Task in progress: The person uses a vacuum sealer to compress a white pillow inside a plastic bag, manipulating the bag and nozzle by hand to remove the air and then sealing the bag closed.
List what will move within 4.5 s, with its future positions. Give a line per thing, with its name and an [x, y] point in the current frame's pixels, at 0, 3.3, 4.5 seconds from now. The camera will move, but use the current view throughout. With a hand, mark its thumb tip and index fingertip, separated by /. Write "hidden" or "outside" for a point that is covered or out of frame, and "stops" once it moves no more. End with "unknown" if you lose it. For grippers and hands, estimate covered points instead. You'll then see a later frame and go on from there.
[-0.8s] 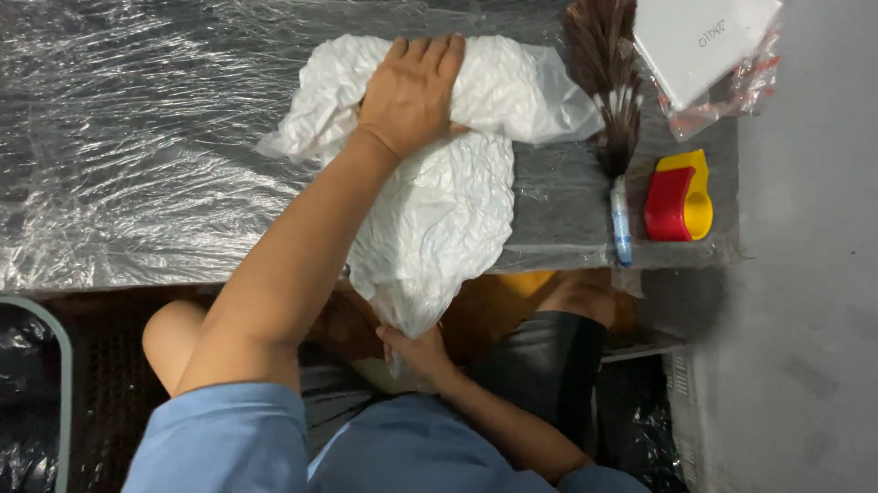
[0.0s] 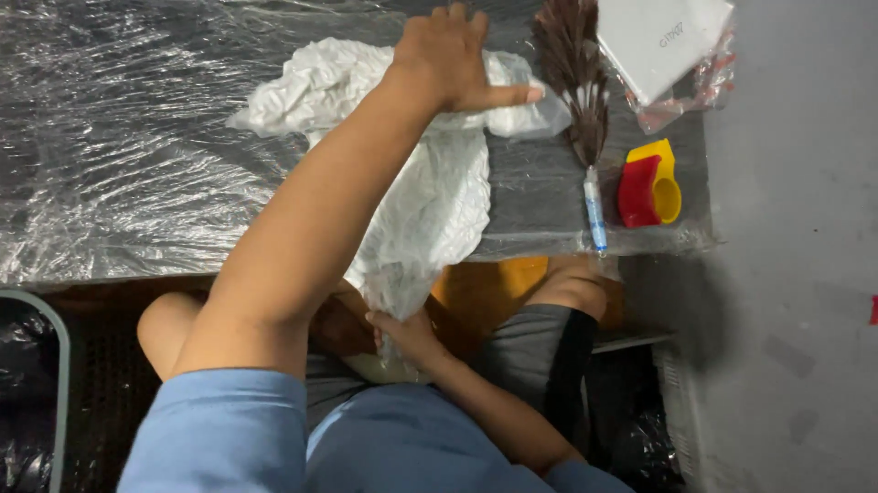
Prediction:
white pillow in plastic bag: [418, 171] [403, 165] [415, 152]
vacuum hose with nozzle: [398, 362] [399, 360] [420, 345]
right hand: [375, 318]/[375, 314] [372, 322]/[379, 328] [377, 279]/[383, 286]

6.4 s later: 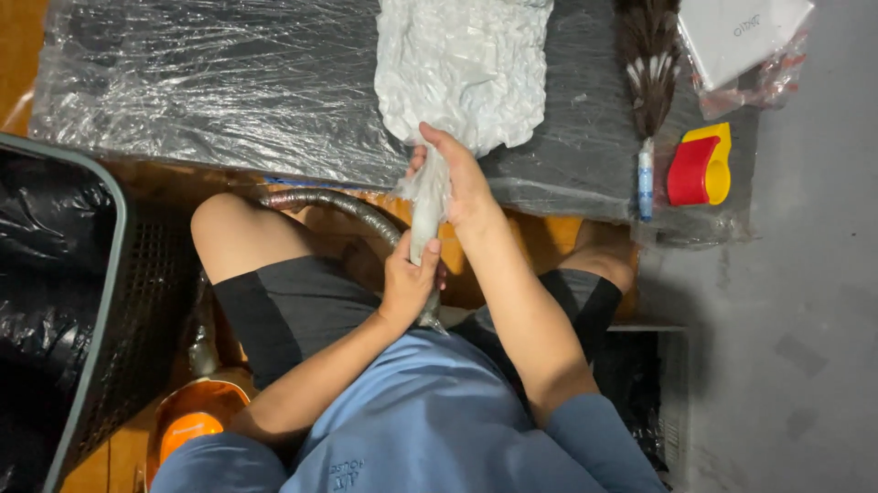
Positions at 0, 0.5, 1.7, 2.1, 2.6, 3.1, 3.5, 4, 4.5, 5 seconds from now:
white pillow in plastic bag: [462, 66] [456, 72] [466, 61] [469, 65] [489, 82] [443, 98] [449, 119] [458, 67] [468, 83] [469, 73]
vacuum hose with nozzle: [417, 253] [413, 254] [382, 265] [417, 224] [420, 225] [410, 230] stops
left hand: [434, 242]/[436, 246] [432, 248]/[432, 259] [331, 241]/[365, 245] [388, 186]/[411, 191] [445, 193]/[465, 190] [186, 316]/[182, 315] outside outside [264, 129]/[250, 149] [415, 43]/[396, 59]
right hand: [424, 123]/[427, 148] [417, 121]/[418, 144] [440, 164]/[445, 164] [452, 179]/[461, 185] [482, 192]/[491, 198] [467, 183]/[479, 179] [465, 170]/[487, 170] [474, 183]/[479, 185] [468, 204]/[477, 208] [483, 205]/[486, 211]

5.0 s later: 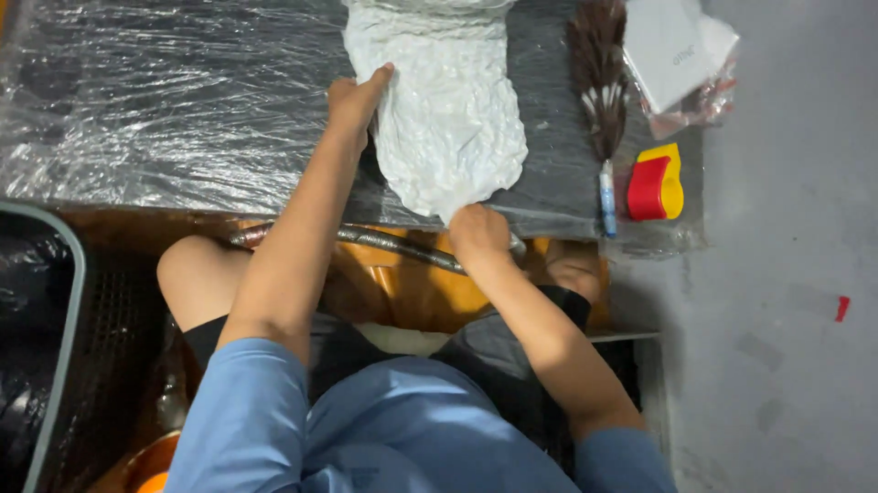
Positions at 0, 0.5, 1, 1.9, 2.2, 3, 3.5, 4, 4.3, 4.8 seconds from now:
white pillow in plastic bag: [442, 99] [445, 92] [382, 96] [417, 97] [422, 99] [445, 122] [441, 119] [461, 121] [455, 120] [460, 125]
left hand: [387, 71]/[367, 86] [466, 31]/outside [300, 82]/[276, 78] [392, 143]/[328, 129] [402, 133]/[370, 137] [424, 245]/[428, 244] [440, 252]/[430, 246] [443, 252]/[438, 253] [422, 250]/[424, 252] [427, 253]/[433, 251]
right hand: [464, 226]/[467, 231] [457, 197]/[462, 200] [430, 221]/[428, 231] [415, 210]/[430, 216] [419, 212]/[427, 213] [436, 232]/[432, 229] [442, 259]/[450, 234] [441, 282]/[445, 269] [470, 301]/[469, 290] [858, 391]/[846, 397]

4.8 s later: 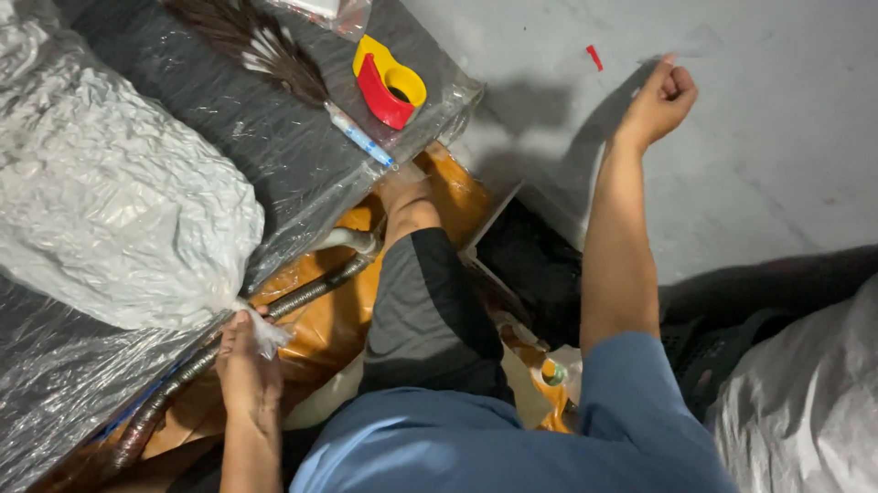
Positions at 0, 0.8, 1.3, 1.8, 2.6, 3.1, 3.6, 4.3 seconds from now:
white pillow in plastic bag: [117, 192] [107, 196] [114, 218] [130, 224] [118, 243] [124, 244] [121, 249] [119, 250]
strip of clear tape: [675, 55] [635, 62] [308, 216] [158, 349] [161, 375] [168, 376] [139, 397] [119, 408]
left hand: [240, 316]/[247, 306] [241, 316]/[253, 303] [237, 299]/[251, 291] [226, 297]/[246, 292] [222, 300]/[240, 311] [225, 296]/[245, 306] [222, 298]/[244, 310] [219, 302]/[243, 312]
right hand: [670, 60]/[670, 69] [626, 73]/[647, 72] [386, 159]/[381, 152] [277, 278]/[268, 271] [266, 280]/[263, 281] [281, 299]/[273, 288] [273, 293]/[259, 290] [261, 277]/[265, 283]

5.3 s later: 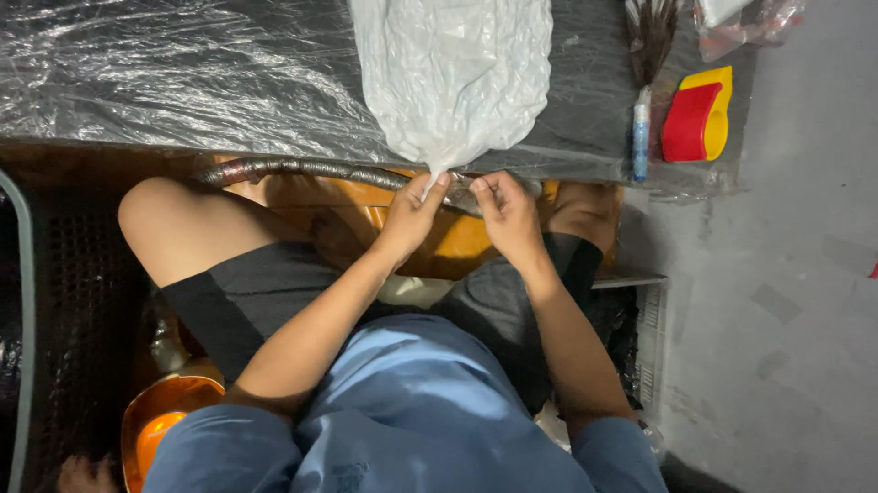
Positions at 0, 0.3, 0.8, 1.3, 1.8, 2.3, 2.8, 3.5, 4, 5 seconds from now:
strip of clear tape: [462, 185] [468, 180] [476, 185] [449, 184] [438, 185] [438, 187] [433, 187] [435, 188] [451, 185] [405, 175]
left hand: [448, 173]/[450, 194] [433, 175]/[446, 188] [455, 193]/[448, 184] [422, 166]/[441, 197] [420, 166]/[436, 192] [422, 168]/[436, 188] [425, 174]/[439, 188] [427, 166]/[443, 197] [425, 166]/[441, 205] [409, 159]/[443, 187]
right hand: [478, 184]/[474, 190] [500, 175]/[494, 181] [508, 176]/[506, 179] [462, 171]/[462, 171] [439, 179]/[444, 183] [441, 175]/[449, 175] [435, 176]/[451, 176] [435, 175]/[453, 178] [471, 187]/[468, 176] [438, 185]/[432, 181]

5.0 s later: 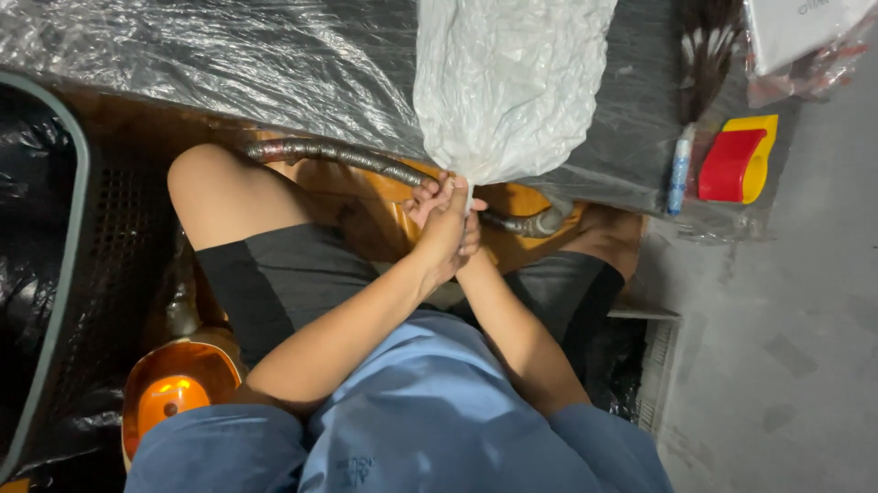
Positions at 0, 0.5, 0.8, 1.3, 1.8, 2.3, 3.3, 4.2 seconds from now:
white pillow in plastic bag: [510, 85] [507, 81] [505, 83] [507, 79] [509, 101] [507, 110] [511, 118] [511, 102]
strip of clear tape: [446, 188] [440, 187] [441, 187] [462, 198] [482, 210] [484, 209] [488, 215] [489, 214]
left hand: [456, 173]/[484, 204] [455, 180]/[482, 188] [442, 193]/[468, 191] [442, 199]/[458, 189] [481, 211]/[491, 216] [477, 212]/[485, 216] [494, 215]/[487, 238] [492, 218]/[487, 241]
right hand: [474, 201]/[468, 197] [493, 207]/[486, 206] [454, 209]/[473, 200] [439, 187]/[436, 188] [493, 216]/[500, 213] [501, 215]/[503, 213] [499, 230]/[501, 215] [503, 222]/[500, 214]

